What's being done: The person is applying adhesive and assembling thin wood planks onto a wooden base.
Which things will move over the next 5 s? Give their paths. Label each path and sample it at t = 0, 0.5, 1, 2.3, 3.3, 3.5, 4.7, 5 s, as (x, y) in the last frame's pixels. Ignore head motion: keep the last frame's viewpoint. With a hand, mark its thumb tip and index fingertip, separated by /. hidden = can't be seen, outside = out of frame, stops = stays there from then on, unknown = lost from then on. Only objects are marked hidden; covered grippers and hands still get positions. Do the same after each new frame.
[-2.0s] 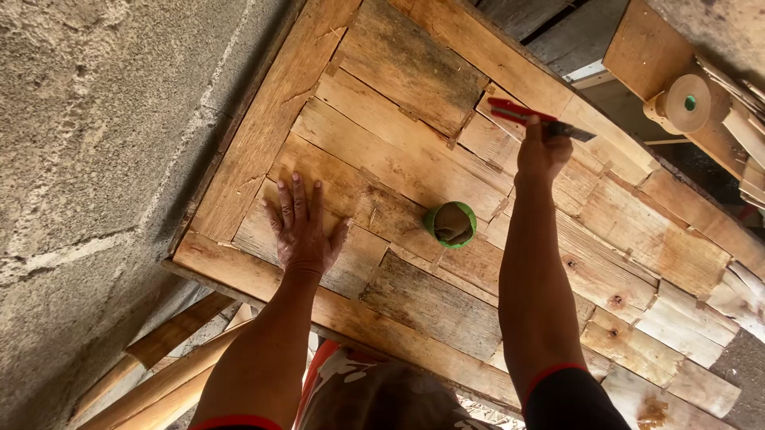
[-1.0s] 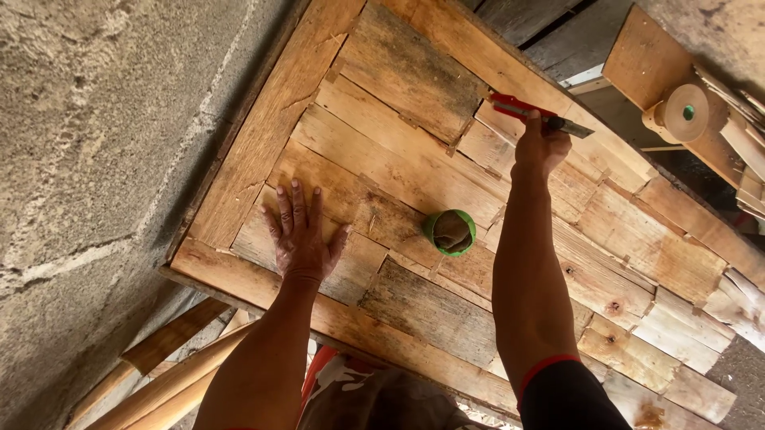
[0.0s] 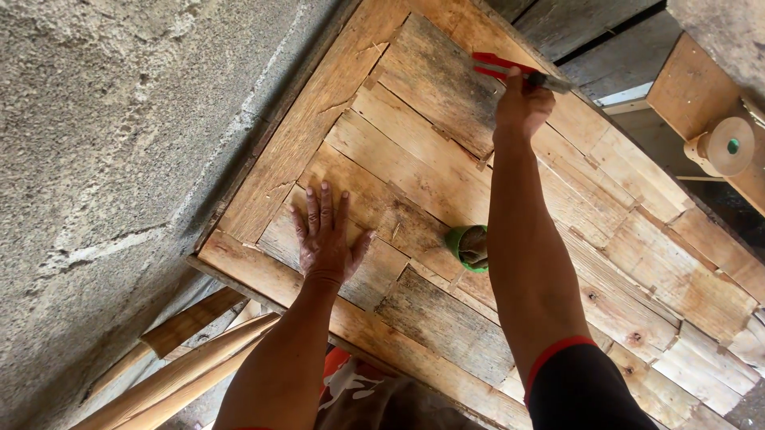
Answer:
red utility knife: (520, 73) (414, 72) (418, 74) (577, 136) (598, 185) (575, 174) (553, 158) (556, 160)
right hand: (515, 65)/(517, 75) (404, 72)/(412, 82) (407, 75)/(416, 84) (569, 138)/(577, 142) (607, 195)/(607, 191) (574, 188)/(580, 191) (548, 173)/(567, 178) (556, 176)/(571, 176)

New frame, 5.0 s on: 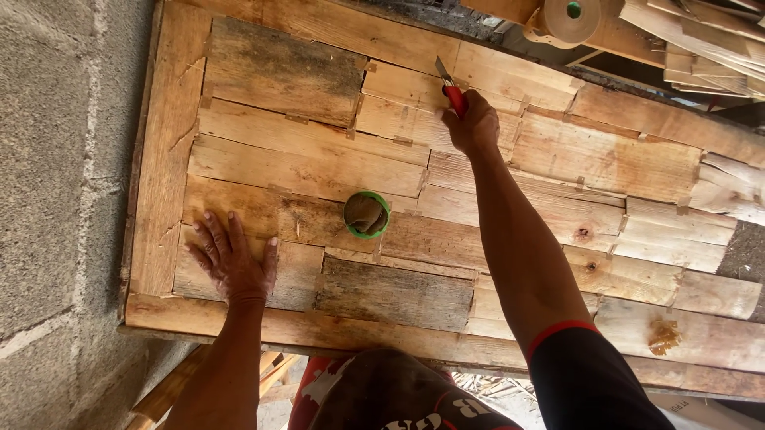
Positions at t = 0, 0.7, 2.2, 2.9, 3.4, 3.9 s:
red utility knife: (452, 91) (460, 241) (449, 239) stops
left hand: (274, 236)/(227, 209) (278, 233)/(230, 208) (297, 238)/(245, 204) (402, 331)/(366, 308) (430, 343)/(403, 318) (443, 354)/(425, 326)
right hand: (439, 111)/(456, 103) (463, 247)/(477, 238) (562, 318)/(571, 320) (646, 298)/(668, 290) (648, 298)/(656, 295) (632, 286)/(633, 289)

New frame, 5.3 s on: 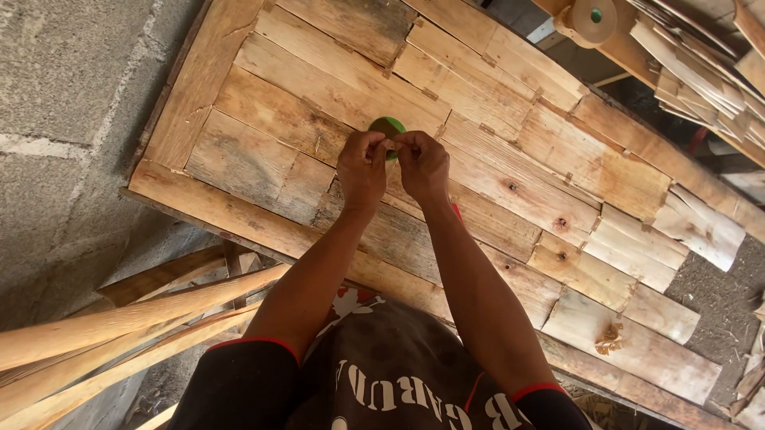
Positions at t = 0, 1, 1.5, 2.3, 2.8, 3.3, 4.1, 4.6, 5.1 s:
small brown paper tape strip: (391, 142) (391, 138) (386, 136) (382, 130) (405, 101) (460, 93) (467, 48) (450, 17) (451, 15)
left hand: (385, 140)/(381, 136) (379, 131)/(345, 119) (383, 135)/(372, 116) (373, 130)/(354, 101) (406, 105)/(399, 59) (437, 61)/(443, 31) (439, 77)/(445, 34) (438, 60)/(442, 31) (432, 55)/(444, 29)
right hand: (398, 142)/(399, 141) (404, 145)/(423, 131) (401, 143)/(421, 125) (409, 171)/(399, 135) (415, 122)/(415, 124) (467, 119)/(465, 125) (475, 74)/(476, 80) (456, 44)/(458, 51) (456, 48)/(464, 60)

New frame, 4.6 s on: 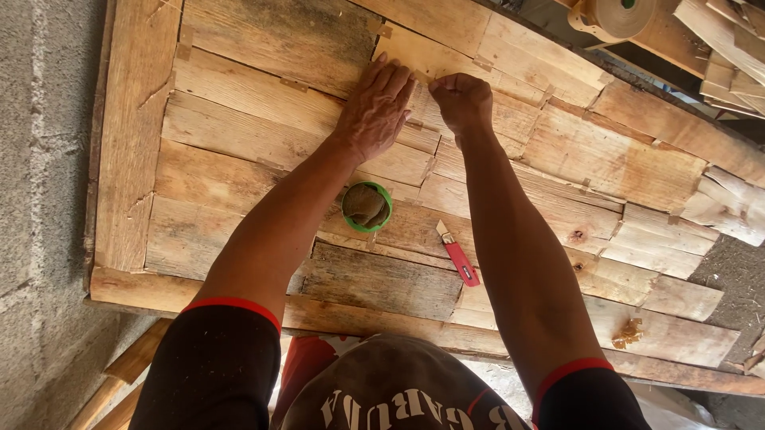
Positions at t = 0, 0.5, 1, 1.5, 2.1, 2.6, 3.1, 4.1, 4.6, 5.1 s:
left hand: (411, 110)/(412, 71) (403, 105)/(415, 72) (410, 106)/(418, 75) (399, 105)/(415, 77) (406, 115)/(409, 77) (411, 124)/(424, 85) (411, 128)/(410, 82) (409, 125)/(403, 86) (407, 119)/(401, 86) (352, 89)/(348, 61)
right hand: (431, 84)/(434, 89) (431, 85)/(442, 97) (446, 88)/(453, 84) (441, 131)/(432, 83) (446, 136)/(440, 83) (441, 137)/(439, 94) (443, 141)/(438, 87) (440, 135)/(435, 88) (455, 155)/(447, 105) (448, 270)/(468, 252)

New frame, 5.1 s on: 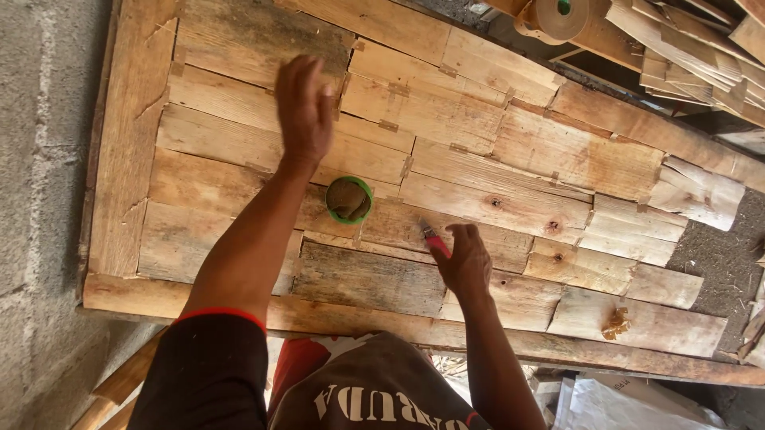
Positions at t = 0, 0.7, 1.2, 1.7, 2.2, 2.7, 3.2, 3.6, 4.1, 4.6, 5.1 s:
red utility knife: (436, 244) (498, 209) (505, 166) (495, 166) (472, 152) (423, 139) (469, 147) (467, 156) (385, 168) (419, 161) (476, 236)
left hand: (325, 81)/(318, 56) (364, 282)/(341, 255) (417, 271)/(399, 230) (416, 266)/(401, 228) stops
right hand: (432, 250)/(450, 231) (498, 199)/(495, 199) (496, 155)/(496, 149) (487, 158)/(491, 153) (462, 143)/(465, 137) (414, 135)/(417, 126) (462, 137)/(465, 133) (456, 155)/(448, 152) (396, 177)/(391, 144) (412, 162)/(409, 154) (471, 232)/(479, 226)

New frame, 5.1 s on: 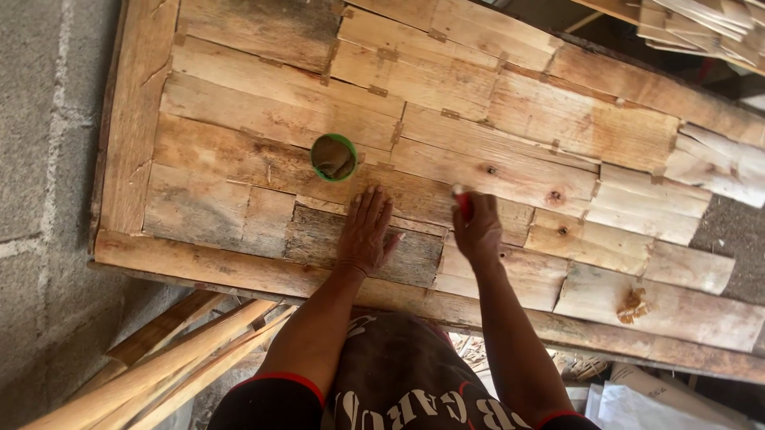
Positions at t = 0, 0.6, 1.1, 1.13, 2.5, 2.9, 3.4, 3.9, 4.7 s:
red utility knife: (464, 204) (468, 251) (468, 251) (468, 251) (468, 251) (468, 251) hidden hidden hidden
small brown paper tape strip: hidden hidden hidden hidden hidden (416, 239) (335, 221) (306, 188) (323, 184)
left hand: (402, 233)/(388, 196) (411, 235)/(400, 202) (416, 238)/(407, 204) (415, 239)/(406, 206) (452, 260)/(446, 251) (406, 237)/(407, 234) (327, 218)/(325, 208) (299, 187)/(292, 180) (310, 171)/(274, 169)
right hand: (458, 200)/(467, 194) (486, 253)/(499, 243) (633, 317)/(633, 315) (634, 318)/(635, 316) (556, 264)/(554, 259) (422, 255)/(421, 251) (342, 219)/(343, 215) (313, 181)/(315, 176) (327, 185)/(338, 175)

